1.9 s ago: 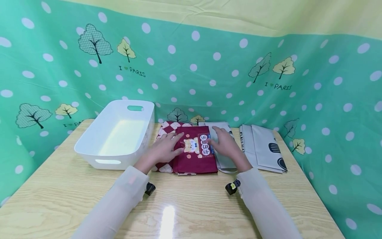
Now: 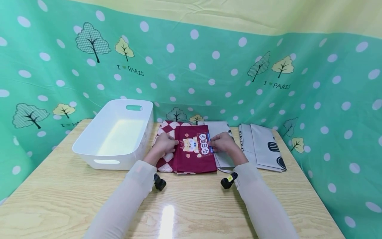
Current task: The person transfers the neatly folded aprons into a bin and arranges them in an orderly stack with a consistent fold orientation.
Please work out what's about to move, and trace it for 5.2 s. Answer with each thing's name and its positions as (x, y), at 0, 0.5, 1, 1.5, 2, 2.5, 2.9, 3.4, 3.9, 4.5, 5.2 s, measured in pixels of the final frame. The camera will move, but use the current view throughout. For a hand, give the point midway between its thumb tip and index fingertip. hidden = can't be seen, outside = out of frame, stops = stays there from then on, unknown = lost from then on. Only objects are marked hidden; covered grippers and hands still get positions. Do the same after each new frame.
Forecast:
folded solid maroon apron with cartoon print: (194, 147) (195, 147) (195, 147) (195, 146) (195, 144) (196, 142) (196, 140) (195, 137) (194, 134) (191, 131) (188, 127)
left hand: (174, 142) (176, 140) (177, 141) (177, 140) (178, 138) (178, 136) (178, 134) (175, 132) (174, 128) (171, 126) (167, 120)
right hand: (207, 143) (207, 142) (207, 142) (208, 141) (209, 139) (210, 137) (210, 135) (210, 130) (209, 127) (207, 123) (204, 119)

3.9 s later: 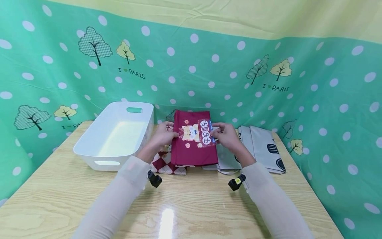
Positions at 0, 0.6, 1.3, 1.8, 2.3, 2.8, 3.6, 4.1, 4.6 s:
folded solid maroon apron with cartoon print: (193, 135) (191, 132) (188, 129) (184, 128) (176, 126) (170, 126) (158, 124) (152, 123) (147, 122)
left hand: (174, 130) (172, 127) (167, 122) (163, 121) (155, 120) (149, 119) (138, 118) (133, 118) (128, 116)
right hand: (209, 129) (207, 125) (203, 121) (199, 119) (192, 117) (186, 116) (175, 114) (170, 114) (165, 111)

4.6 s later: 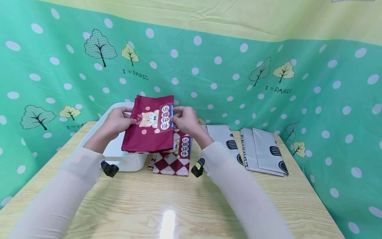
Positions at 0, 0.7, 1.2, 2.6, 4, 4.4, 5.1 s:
folded solid maroon apron with cartoon print: (150, 122) (142, 121) (131, 122) (122, 142) stops
left hand: (131, 116) (121, 114) (113, 115) (99, 115) (145, 121) (160, 130) (169, 158)
right hand: (169, 112) (158, 111) (151, 114) (147, 119) (170, 125) (173, 131) (174, 148)

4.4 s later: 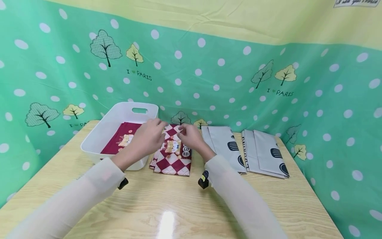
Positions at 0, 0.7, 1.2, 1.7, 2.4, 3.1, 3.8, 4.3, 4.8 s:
folded red and white checkered apron: (173, 149) (176, 147) (176, 147) (179, 148) (180, 149) (180, 148) (182, 148) stops
left hand: (163, 129) (171, 158) (170, 164) (175, 166) (170, 152) (165, 145) (164, 146) (168, 147) (168, 145)
right hand: (175, 131) (176, 148) (175, 158) (182, 160) (188, 143) (190, 148) (193, 148) (193, 144) (194, 143)

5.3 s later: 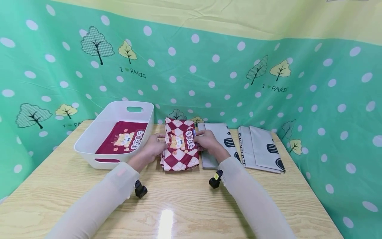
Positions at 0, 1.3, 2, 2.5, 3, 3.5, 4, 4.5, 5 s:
folded red and white checkered apron: (180, 143) (182, 135) (180, 130) (178, 126) (175, 124) (169, 122) (164, 121) (156, 119) (148, 118)
left hand: (164, 142) (164, 136) (162, 129) (160, 125) (155, 122) (150, 120) (143, 118) (135, 118) (128, 116)
right hand: (192, 138) (196, 132) (194, 125) (193, 121) (190, 119) (186, 118) (180, 117) (171, 115) (164, 113)

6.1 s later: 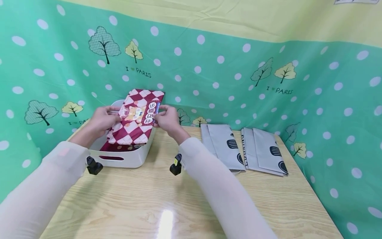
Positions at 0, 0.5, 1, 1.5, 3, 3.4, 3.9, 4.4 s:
folded red and white checkered apron: (137, 116) (134, 117) (129, 119) (129, 136) stops
left hand: (116, 114) (112, 115) (108, 117) (103, 115) (139, 118) (155, 124) (173, 129) (184, 134)
right hand: (153, 111) (149, 113) (146, 115) (147, 115) (171, 116) (183, 118) (202, 121) (220, 128)

